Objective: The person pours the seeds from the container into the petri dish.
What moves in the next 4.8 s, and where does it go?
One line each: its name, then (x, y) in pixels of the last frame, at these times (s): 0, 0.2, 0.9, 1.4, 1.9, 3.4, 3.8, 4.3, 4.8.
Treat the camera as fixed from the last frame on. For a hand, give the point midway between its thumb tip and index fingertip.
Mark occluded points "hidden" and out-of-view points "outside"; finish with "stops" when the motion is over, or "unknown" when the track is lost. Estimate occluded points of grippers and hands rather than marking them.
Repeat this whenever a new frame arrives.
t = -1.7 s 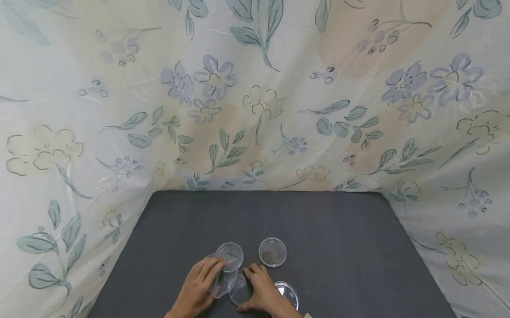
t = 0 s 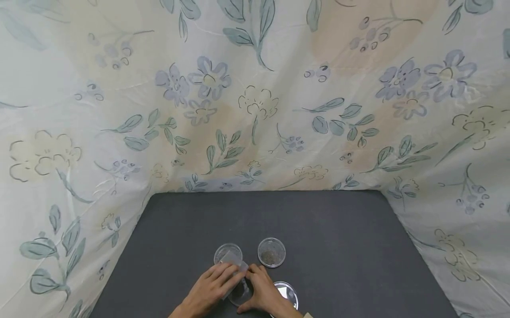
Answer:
clear rectangular plastic container: (230, 270) (231, 270) (231, 268) (234, 267) (236, 269) (195, 268) (194, 275) stops
left hand: (238, 280) (239, 280) (240, 279) (243, 279) (245, 281) (196, 269) (193, 277) stops
right hand: (238, 295) (238, 295) (238, 295) (239, 295) (240, 296) (241, 290) (242, 288) (268, 295) (273, 301)

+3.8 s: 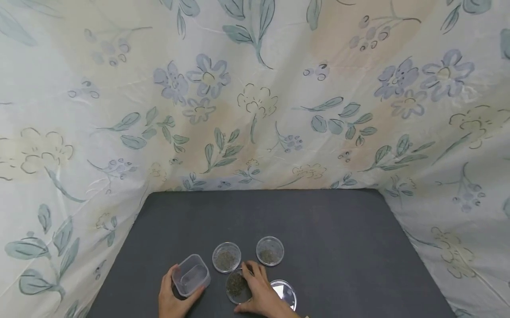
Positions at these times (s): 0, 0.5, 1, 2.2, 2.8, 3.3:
clear petri dish lid: (281, 297) (279, 298) (279, 302) (242, 283) stops
right hand: (239, 288) (266, 295) (270, 302) (243, 299) (239, 293) (253, 274)

